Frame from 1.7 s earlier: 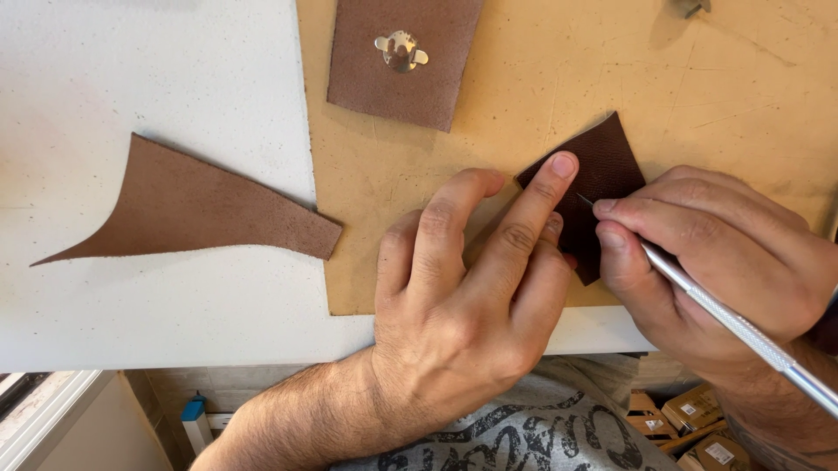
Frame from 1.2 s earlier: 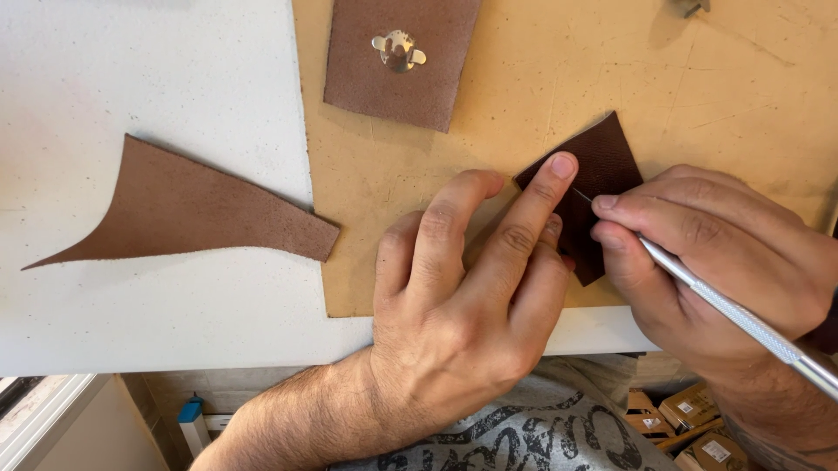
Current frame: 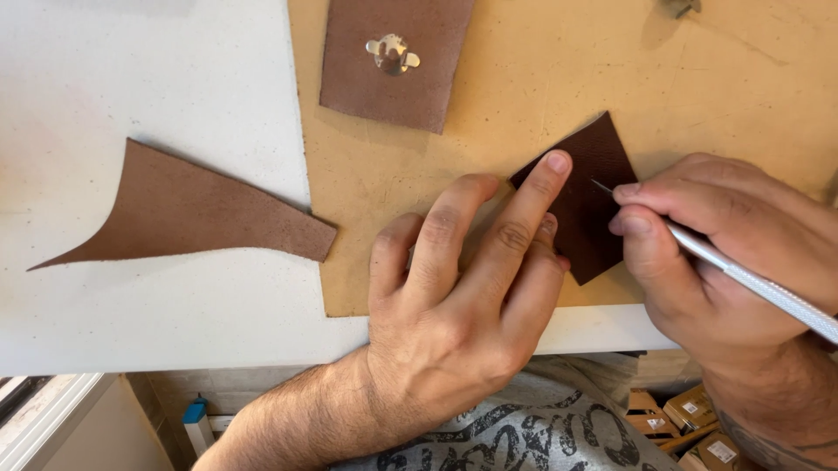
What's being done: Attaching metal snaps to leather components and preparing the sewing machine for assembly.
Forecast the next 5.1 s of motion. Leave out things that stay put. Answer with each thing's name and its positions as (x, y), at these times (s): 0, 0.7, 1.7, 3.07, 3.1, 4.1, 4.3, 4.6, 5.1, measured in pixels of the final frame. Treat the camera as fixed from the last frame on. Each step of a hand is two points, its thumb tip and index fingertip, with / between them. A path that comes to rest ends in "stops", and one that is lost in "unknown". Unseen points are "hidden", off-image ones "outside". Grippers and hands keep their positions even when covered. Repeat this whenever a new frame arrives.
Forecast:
silver craft knife: (733, 270) (712, 274) (725, 307) (709, 303) (710, 303) (742, 286) stops
left hand: (555, 233)/(530, 255) (550, 228)/(529, 259) (547, 225)/(533, 244) (541, 223)/(537, 241) (541, 224)/(540, 232) (575, 253)/(556, 210) (576, 253)/(558, 209) (555, 234)/(555, 217) (562, 244)/(578, 202)
right hand: (635, 204)/(627, 192) (618, 195)/(619, 184) (609, 219)/(615, 202) (597, 214)/(601, 208) (598, 215)/(601, 209) (622, 201)/(620, 186) (619, 197)/(619, 185) (620, 196)/(618, 189) (627, 200)/(626, 193)

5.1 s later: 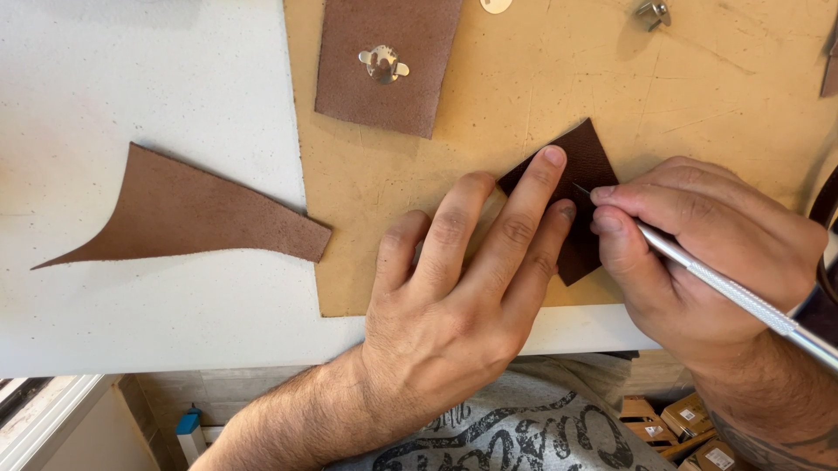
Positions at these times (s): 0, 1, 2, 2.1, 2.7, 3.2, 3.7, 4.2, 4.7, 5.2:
silver craft knife: (711, 277) (717, 281) (713, 289) (713, 288) (742, 146) outside stops
dark brown leather rectangle: (574, 196) (574, 196) (574, 196) (574, 196) (574, 196) (589, 218) (574, 83) (597, 71) (604, 73) (620, 81)
pronged metal snap: (653, 14) (653, 14) (653, 14) (653, 14) (653, 14) (653, 14) (688, 6) (635, 135) (631, 116) (647, 120)
left hand: (547, 241)/(563, 201) (554, 236)/(563, 202) (554, 236)/(563, 199) (554, 235)/(564, 199) (574, 254)/(508, 171) (542, 217)/(554, 205) (550, 46)/outside (573, 71)/outside (595, 97)/outside (603, 109)/(652, 15)
right hand: (611, 199)/(610, 192) (613, 199)/(609, 190) (605, 201)/(605, 198) (607, 200)/(604, 197) (782, 103)/(768, 41) outside (689, 14)/(696, 15) (660, 111)/(648, 117) (663, 91)/(655, 108) (692, 81)/(673, 104)

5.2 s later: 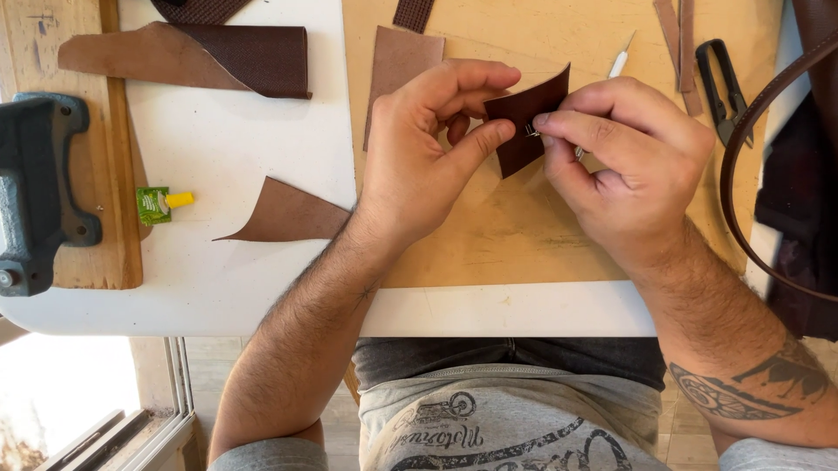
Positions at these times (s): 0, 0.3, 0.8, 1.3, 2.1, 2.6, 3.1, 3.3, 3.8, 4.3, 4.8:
dark brown leather rectangle: (526, 118) (532, 120) (531, 119) (535, 121) (538, 123) (540, 135) (547, 130) (556, 136) (568, 140) (552, 159) (557, 176)
pronged metal snap: (534, 131) (541, 137) (539, 133) (539, 134) (542, 136) (544, 139) (549, 141) (552, 141) (554, 148) hidden hidden
left hand: (512, 128)/(513, 82) (534, 143)/(520, 93) (531, 136)/(518, 90) (529, 134)/(527, 100) (535, 138)/(525, 95) (538, 137)/(530, 103) (543, 136)/(522, 102) (549, 133)/(540, 119) (526, 128)/(540, 152) (528, 133)/(540, 133) (532, 155)/(544, 159)
right hand: (552, 109)/(541, 120) (561, 114)/(555, 123) (556, 113)/(556, 122) (561, 112)/(559, 126) (546, 137)/(577, 88) (542, 130)/(576, 111) (551, 124)/(581, 117) (554, 124)/(580, 120) (549, 125)/(572, 124) (544, 142)/(560, 135) (550, 170)/(570, 157)

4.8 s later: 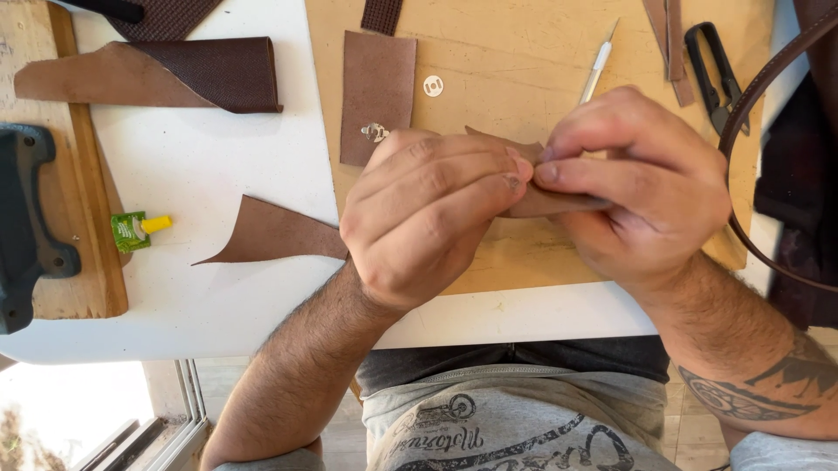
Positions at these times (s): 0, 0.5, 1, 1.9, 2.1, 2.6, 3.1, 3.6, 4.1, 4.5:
dark brown leather rectangle: (534, 190) (537, 175) (548, 189) (309, 125) (315, 135) (308, 90) (415, 163) (454, 170) (449, 148) (452, 151)
pronged metal snap: hidden hidden hidden hidden hidden hidden (408, 140) (461, 136) (455, 124) (458, 128)
round slotted metal washer: (432, 86) (432, 86) (432, 86) (432, 86) hidden hidden hidden (477, 134) (523, 120) (474, 147)
left hand: (499, 177)/(513, 181) (508, 206)/(524, 210) (512, 191)/(530, 187) (256, 88)/(249, 19) (251, 65)/outside (266, 72)/outside (372, 102)/(469, 83) (445, 108)/(440, 62) (434, 111)/(416, 64) (427, 105)/(411, 77)
right hand: (527, 184)/(547, 169) (554, 173)/(564, 180) (562, 151)/(570, 156) (451, 95)/(448, 78) (436, 94)/(439, 78) (445, 202)/(463, 198) (495, 241)/(496, 247) (487, 116)/(487, 126) (521, 110)/(526, 107) (479, 144)/(482, 125)

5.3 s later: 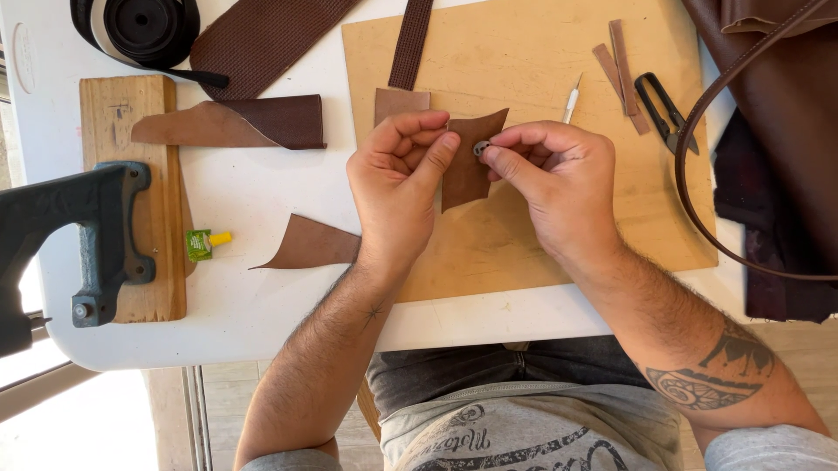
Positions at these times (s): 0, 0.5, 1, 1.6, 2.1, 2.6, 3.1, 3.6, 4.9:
dark brown leather rectangle: (467, 160) (481, 136) (477, 141) (480, 138) (477, 164) (483, 167) stops
left hand: (453, 136)/(442, 116) (482, 153)/(452, 108) (468, 148)/(439, 104) (478, 151)/(446, 104) (465, 150)/(440, 104) (470, 151)/(448, 108) (481, 156)/(464, 111) (471, 155)/(455, 118) (482, 160)/(462, 115)
right hand: (485, 151)/(493, 139) (488, 146)/(496, 137) (487, 150)/(501, 137) (492, 149)/(494, 143) (489, 151)/(509, 106) (495, 156)/(499, 132) (500, 153)/(504, 139) (495, 152)/(498, 133) (493, 152)/(503, 132)

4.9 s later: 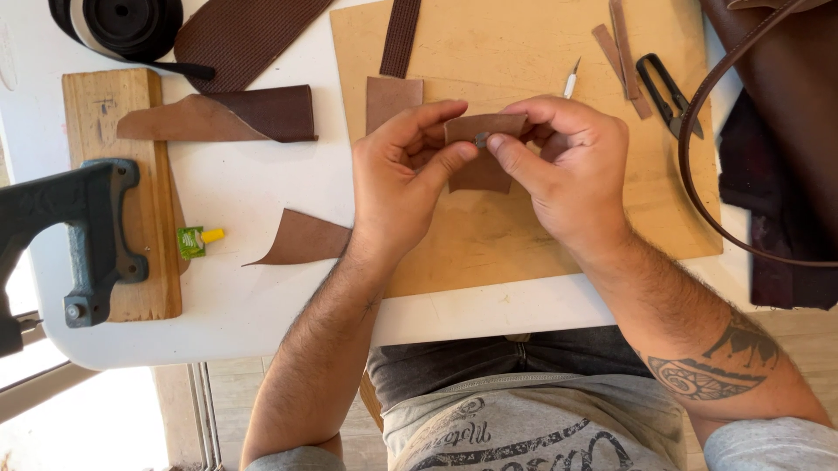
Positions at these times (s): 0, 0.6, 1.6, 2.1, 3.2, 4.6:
dark brown leather rectangle: (482, 154) (476, 162) (495, 178) (498, 185) (491, 188) (457, 153)
round slotted metal washer: (482, 139) (476, 140) (485, 158) (489, 168) (484, 175) (447, 125)
left hand: (478, 149)/(457, 102) (468, 138)/(450, 83) (477, 163)/(441, 191) (470, 170)/(437, 195) (460, 180)/(433, 196) (435, 125)/(402, 165)
right hand: (490, 140)/(500, 119) (486, 137)/(493, 124) (491, 155)/(481, 159) (499, 165)/(494, 162) (495, 169)/(495, 176) (509, 162)/(491, 139)

